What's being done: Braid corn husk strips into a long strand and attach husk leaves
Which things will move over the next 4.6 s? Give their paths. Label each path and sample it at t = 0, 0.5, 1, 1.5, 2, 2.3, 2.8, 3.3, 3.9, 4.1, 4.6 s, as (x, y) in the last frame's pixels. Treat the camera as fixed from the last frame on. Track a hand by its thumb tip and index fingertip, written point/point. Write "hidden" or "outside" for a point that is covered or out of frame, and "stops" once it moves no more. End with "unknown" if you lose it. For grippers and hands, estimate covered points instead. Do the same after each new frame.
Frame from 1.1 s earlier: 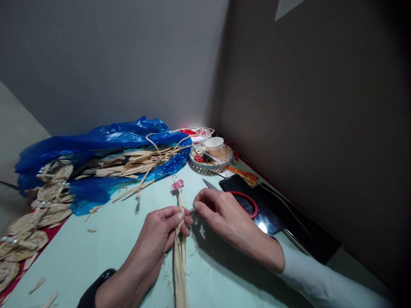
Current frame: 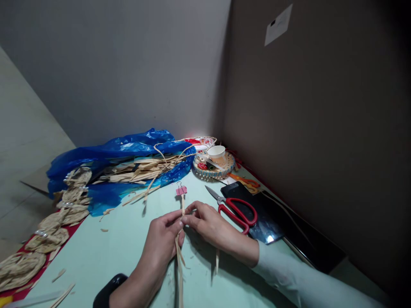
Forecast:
left hand: (192, 219)/(190, 213) (187, 220)/(186, 215) (183, 222)/(185, 229) (185, 236)/(195, 241) (197, 216)/(192, 225) (195, 216)/(191, 231) (194, 220)/(192, 236) (193, 219)/(193, 231) (192, 221)/(186, 217) (189, 222)/(188, 225) (186, 235)/(187, 244)
right hand: (184, 218)/(184, 217) (184, 221)/(186, 231) (188, 222)/(189, 228) (186, 221)/(187, 225) (187, 217)/(189, 219) (192, 220)/(188, 229) (193, 224)/(196, 237) (193, 215)/(194, 221) (184, 221)/(192, 242) (185, 221)/(193, 243) (185, 217)/(187, 239)

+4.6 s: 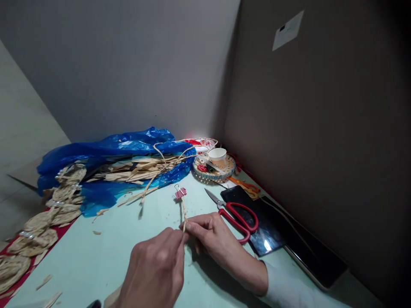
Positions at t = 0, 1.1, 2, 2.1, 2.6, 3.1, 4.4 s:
thin corn husk strip: (287, 219) (287, 219) (287, 219) (287, 219) (288, 218) (289, 218) (259, 262)
left hand: (185, 241)/(186, 252) (196, 223)/(191, 232) (194, 226)/(188, 237) (195, 226)/(187, 239) (194, 224)/(188, 240) (196, 224)/(189, 238) (194, 224)/(185, 240)
right hand: (184, 222)/(186, 246) (191, 230)/(193, 254) (203, 239)/(195, 243) (202, 237)/(198, 244) (237, 169)/(235, 175) (255, 190)/(259, 187) (247, 221)/(242, 228)

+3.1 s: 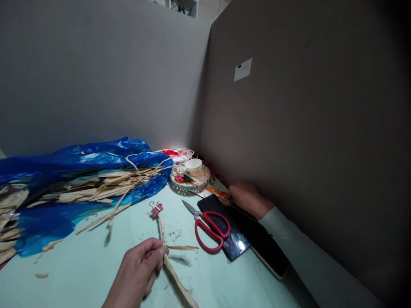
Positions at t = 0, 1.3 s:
thin corn husk strip: (253, 221) (227, 268)
right hand: (228, 197)/(231, 194) (219, 230)/(216, 237)

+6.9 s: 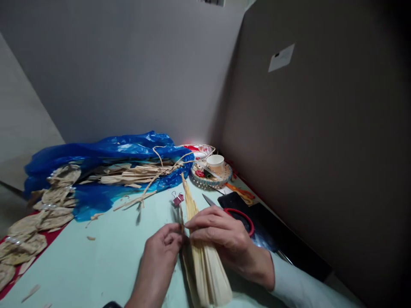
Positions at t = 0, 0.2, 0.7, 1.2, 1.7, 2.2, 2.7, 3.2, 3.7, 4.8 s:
corn husk braid with pink binder clip: (182, 227) (181, 229) (185, 227) (183, 240) (183, 238) (185, 238) (183, 254) (182, 256) (181, 258) (182, 249)
wide corn husk leaf: (200, 248) (198, 248) (198, 239) (198, 241) (198, 245) (200, 250) (200, 248) (199, 248) (195, 246) (195, 257)
left hand: (187, 233)/(183, 230) (189, 233)/(180, 220) (193, 229)/(191, 232) (195, 232)/(192, 238) (194, 231)/(190, 240) (194, 231)/(191, 240) (197, 236)/(195, 237) (199, 239)/(198, 234) (198, 244)/(198, 234) (195, 240)/(190, 248)
right hand: (200, 241)/(189, 243) (204, 241)/(188, 243) (202, 235)/(192, 207) (203, 228)/(197, 202) (195, 238)/(195, 236) (199, 239)/(201, 240) (197, 237)/(196, 241) (197, 236)/(198, 243) (196, 241)/(200, 245) (173, 221)/(176, 224)

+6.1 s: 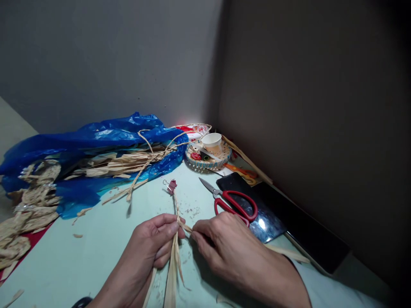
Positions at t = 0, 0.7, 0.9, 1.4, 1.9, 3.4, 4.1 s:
wide corn husk leaf: (215, 239) (227, 245) (256, 248) (256, 245) (255, 256) (218, 287) (226, 289)
left hand: (184, 221)/(182, 226) (187, 220)/(185, 222) (189, 218)/(186, 229) (187, 219)/(185, 232) (186, 221)/(189, 228) (181, 228)/(180, 231) (182, 247)/(184, 256)
right hand: (196, 234)/(210, 256) (198, 237)/(195, 248) (204, 240)/(197, 252) (207, 239)/(196, 242) (200, 247)/(181, 243) (179, 230)/(181, 242) (177, 227)/(179, 246)

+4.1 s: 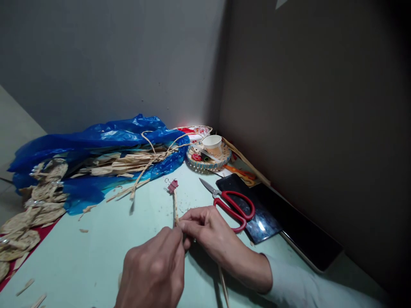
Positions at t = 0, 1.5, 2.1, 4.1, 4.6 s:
left hand: (183, 242)/(184, 251) (188, 225)/(191, 238) (185, 223)/(186, 237) unknown
right hand: (178, 224)/(180, 241) (198, 254)/(190, 254) (179, 244)/(183, 251) (178, 232)/(173, 258) (180, 236)/(173, 260)

